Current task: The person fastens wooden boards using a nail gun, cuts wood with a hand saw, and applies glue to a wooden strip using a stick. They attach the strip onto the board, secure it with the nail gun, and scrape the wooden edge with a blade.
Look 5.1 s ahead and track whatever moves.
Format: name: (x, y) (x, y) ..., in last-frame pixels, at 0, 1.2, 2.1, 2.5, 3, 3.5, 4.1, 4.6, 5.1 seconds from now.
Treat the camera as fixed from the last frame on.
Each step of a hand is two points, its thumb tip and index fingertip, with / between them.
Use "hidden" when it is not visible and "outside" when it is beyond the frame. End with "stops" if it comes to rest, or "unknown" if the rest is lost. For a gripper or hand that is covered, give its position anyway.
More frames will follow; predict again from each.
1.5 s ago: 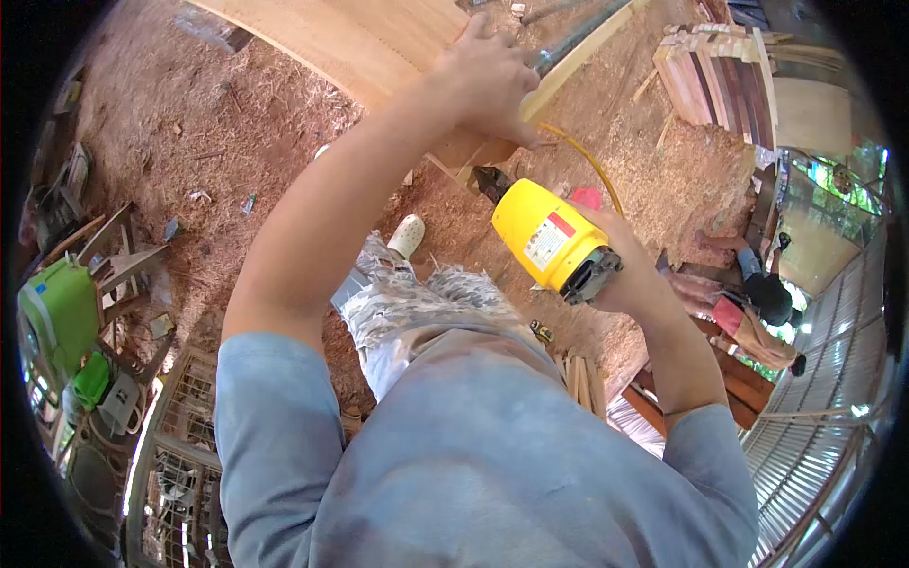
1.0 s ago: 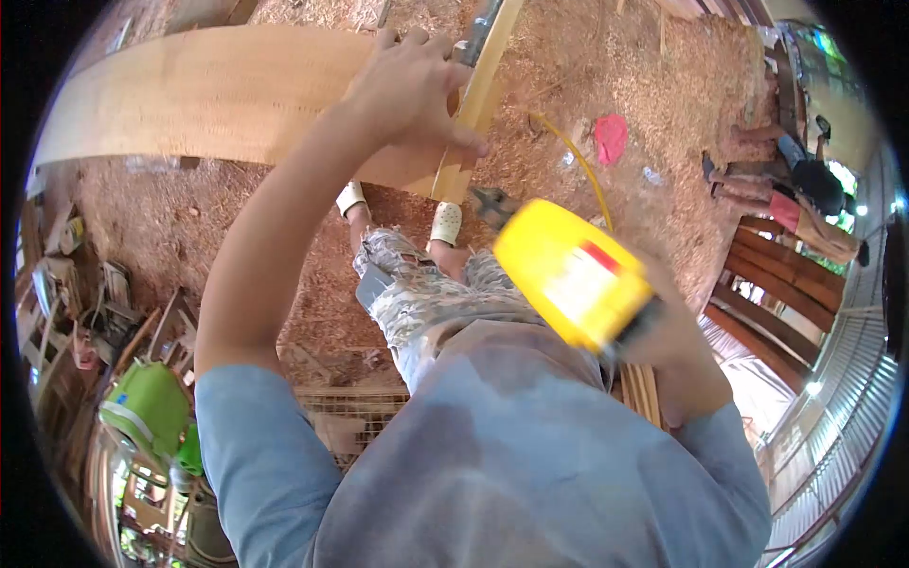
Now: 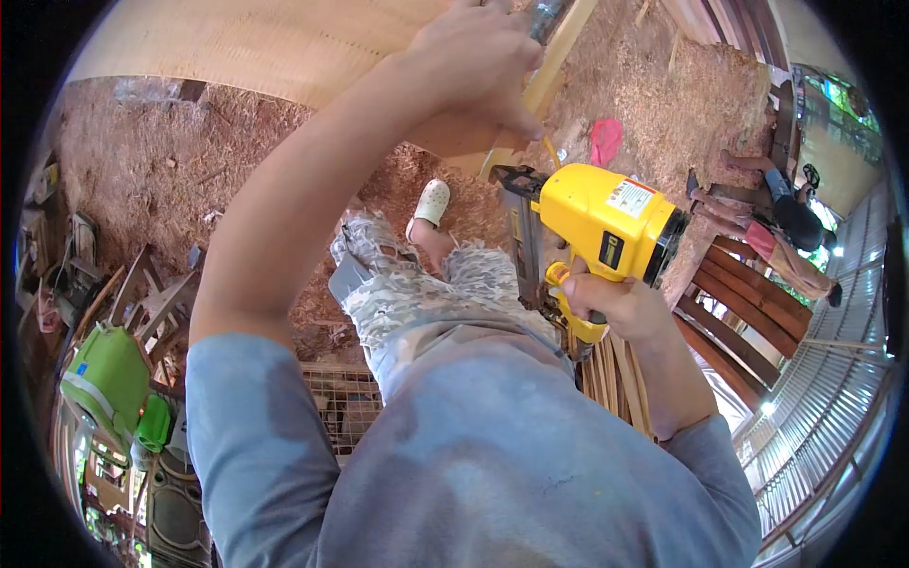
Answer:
yellow pneumatic nail gun: (589, 234) (584, 237) (574, 244) (573, 246) (632, 244) (687, 253) (658, 151) (651, 154) (649, 128)
long thin wooden strip: (557, 57) (549, 38) (551, 36) (552, 30) (549, 35) (598, 27) (591, 20) (582, 22) (578, 11)
left hand: (528, 134)/(507, 84) (509, 129)/(498, 71) (501, 120)/(490, 76) (508, 113)/(500, 72) (508, 120)/(507, 69) (573, 70)/(506, 37) (618, 12)/(588, 5) (607, 13)/(588, 12) (584, 16)/(585, 14)
right hand: (567, 278)/(574, 286) (563, 286)/(561, 269) (550, 289)/(551, 287) (548, 292)/(552, 292) (612, 293)/(609, 261) (657, 290)/(666, 253) (647, 184)/(632, 161) (643, 187)/(624, 154) (644, 169)/(638, 159)

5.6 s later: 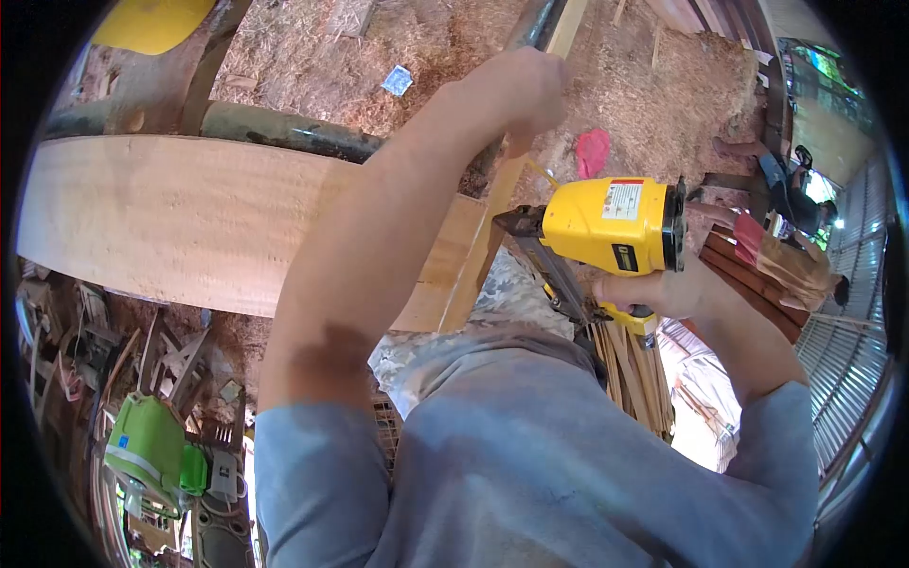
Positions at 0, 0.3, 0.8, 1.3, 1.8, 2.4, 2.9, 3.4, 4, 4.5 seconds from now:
yellow pneumatic nail gun: (599, 237) (597, 235) (601, 229) (596, 229) (589, 227) (583, 246) (569, 255) (564, 247) (554, 276) (552, 267)
long thin wooden strip: (540, 92) (537, 87) (537, 89) (531, 88) (525, 91) (517, 94) (516, 91) (513, 91) stops
left hand: (536, 108)/(541, 98) (545, 96)/(543, 87) (546, 97)/(540, 88) (544, 96)/(535, 86) (527, 105)/(533, 84) (533, 96)/(519, 86) (524, 99)/(524, 89) (514, 102)/(519, 88) stops
right hand: (599, 289)/(590, 260) (593, 285)/(585, 250) (599, 280)/(586, 247) (596, 275)/(581, 234) (593, 276)/(571, 232) (583, 309)/(567, 252) (576, 319)/(556, 259) (577, 310)/(557, 257) (563, 339)/(542, 296) (565, 325)/(543, 284)

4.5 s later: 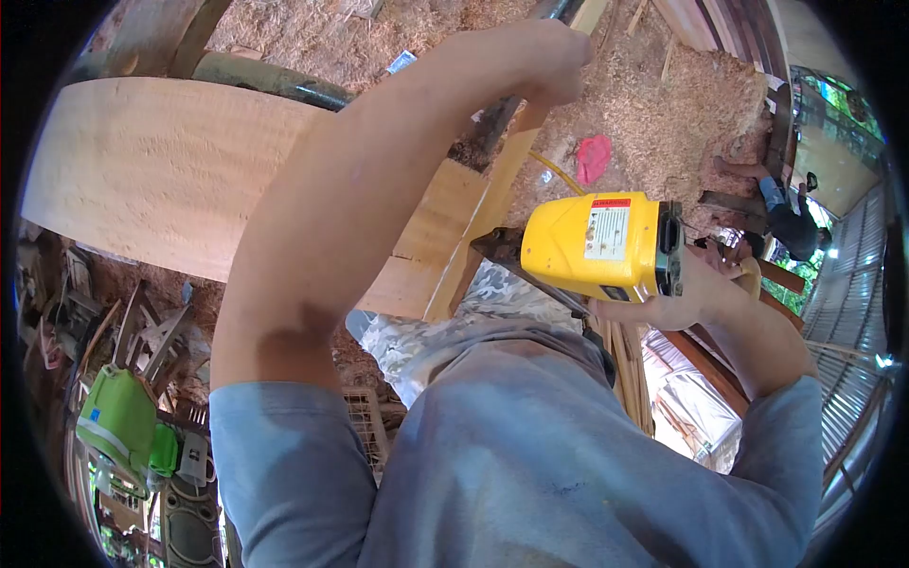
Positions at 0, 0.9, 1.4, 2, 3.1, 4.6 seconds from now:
yellow pneumatic nail gun: (588, 250) (529, 362) (530, 372) (535, 371) (581, 384) (746, 314)
long thin wooden strip: (555, 65) (552, 69) (565, 73) (562, 1) stops
left hand: (557, 82)/(561, 72) (570, 80)/(555, 62) (591, 86)/(565, 63) (598, 92)/(581, 73) (578, 129)/(543, 135) (418, 350)/(401, 325)
right hand: (597, 312)/(576, 267) (538, 376)/(528, 313) (535, 387)/(538, 325) (553, 376)/(553, 334) (551, 391)/(558, 330) (702, 302)/(712, 270)

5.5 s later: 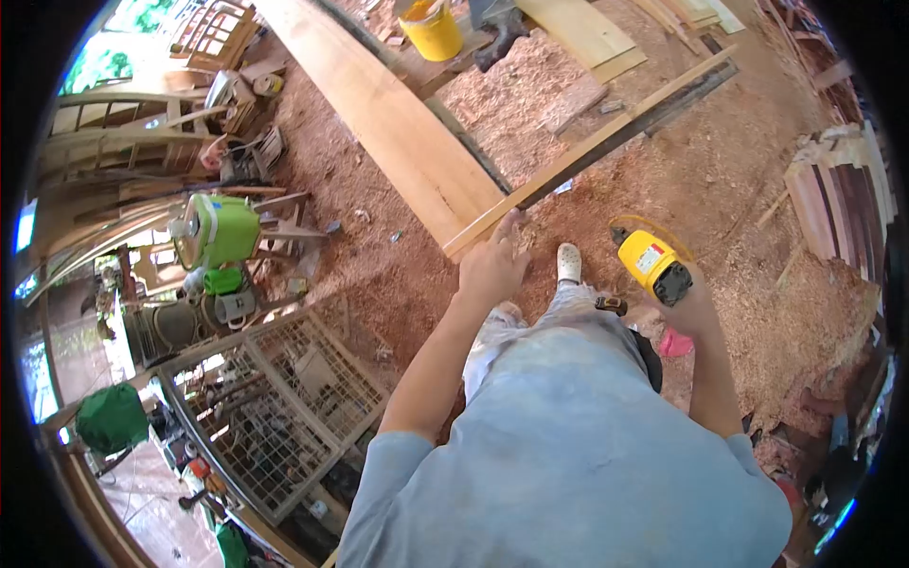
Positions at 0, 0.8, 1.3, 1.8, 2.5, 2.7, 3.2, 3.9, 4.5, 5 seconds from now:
yellow pneumatic nail gun: (650, 261) (660, 298) (714, 133) outside outside outside stops
dark hand saw: (493, 17) (493, 17) (493, 17) (493, 17) (493, 17) (493, 17) outside (754, 166) (596, 291) (594, 316)
left hand: (520, 252)/(509, 238) (430, 276)/(419, 266) (421, 214)/(425, 211) (417, 235)/(421, 240) (406, 246)/(408, 257) (412, 239)/(413, 246) (406, 261)/(405, 265) (387, 185)/(377, 179) (436, 170)/(412, 175) (434, 164)/(417, 164)
right hand: (650, 284)/(656, 264) (646, 326)/(664, 295) (708, 143)/(712, 129) outside outside (563, 15)/(560, 26) (505, 30)/(506, 23) (735, 276)/(710, 275) (636, 373)/(643, 339) (631, 387)/(646, 344)

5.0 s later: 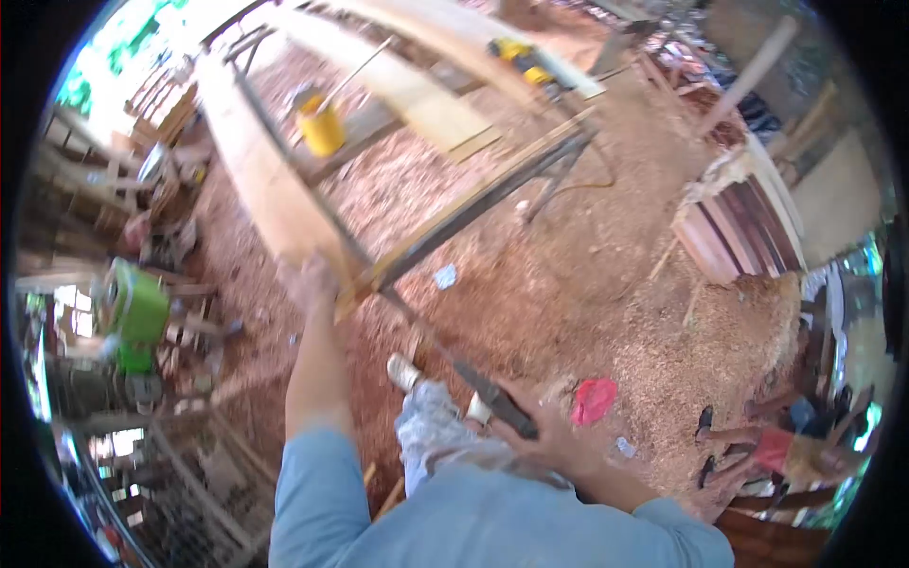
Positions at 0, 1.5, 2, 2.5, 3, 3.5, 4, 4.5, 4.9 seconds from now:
dark hand saw: (447, 355) (420, 321) (423, 335) (405, 309) (405, 309) (401, 304) (386, 284) (408, 309) (418, 326)
left hand: (317, 252)/(304, 254) (316, 356)/(302, 348) (307, 256)/(303, 270) (298, 256)/(299, 268) (297, 256)/(301, 267) (298, 257)/(297, 269) (299, 258)/(297, 263) (300, 254)/(304, 271) (410, 239)/(406, 235)
right hand: (503, 419)/(507, 373) (479, 392)/(482, 349) (475, 408)/(478, 363) (462, 381)/(462, 342) (460, 383)/(458, 343) (453, 371)/(452, 333) (431, 351)/(435, 312) (440, 366)/(445, 322) (456, 391)/(461, 345)

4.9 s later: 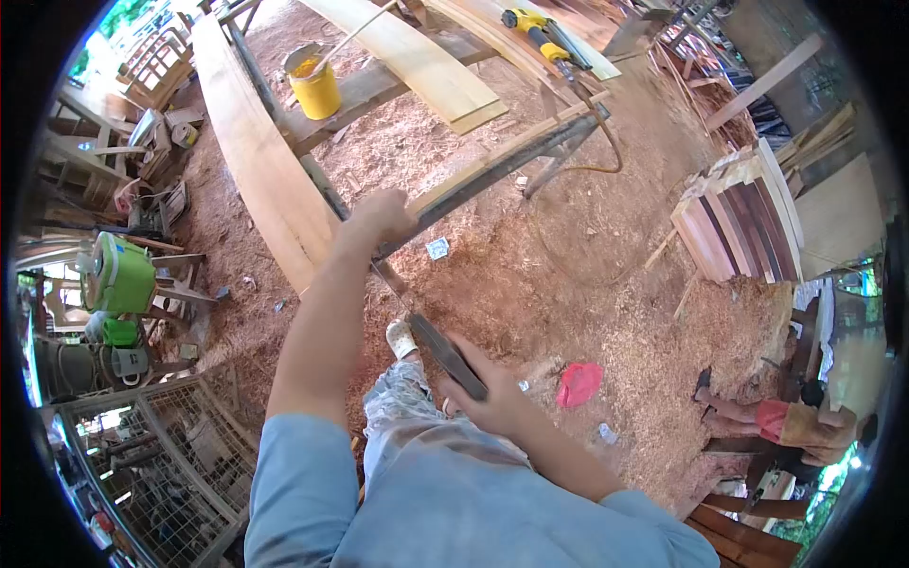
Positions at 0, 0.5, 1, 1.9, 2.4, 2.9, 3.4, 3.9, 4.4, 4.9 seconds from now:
dark hand saw: (409, 312) (397, 291) (416, 310) (566, 392) (598, 310) (496, 153) (442, 72) stops
long wide wooden board: (253, 153) (253, 153) (253, 153) (253, 153) (253, 153) (243, 141) (239, 113) (217, 109) (210, 122) (215, 114)
left hand: (404, 215)/(400, 209) (400, 215)/(399, 209) (406, 224)/(394, 211) (382, 201)/(379, 200) (397, 212)/(395, 204) (301, 204)/(283, 218) (275, 191)/(265, 215) (283, 193)/(280, 211) (284, 218)/(286, 226) (275, 224)/(283, 228)
right hand: (446, 386)/(454, 336) (430, 353)/(437, 312) (448, 374)/(448, 336) (634, 471)/(636, 434) (647, 438)/(652, 407) (573, 218)/(550, 224) (488, 95)/(474, 102) (491, 135)/(493, 137) (351, 221)/(365, 199) (391, 238)/(417, 234)

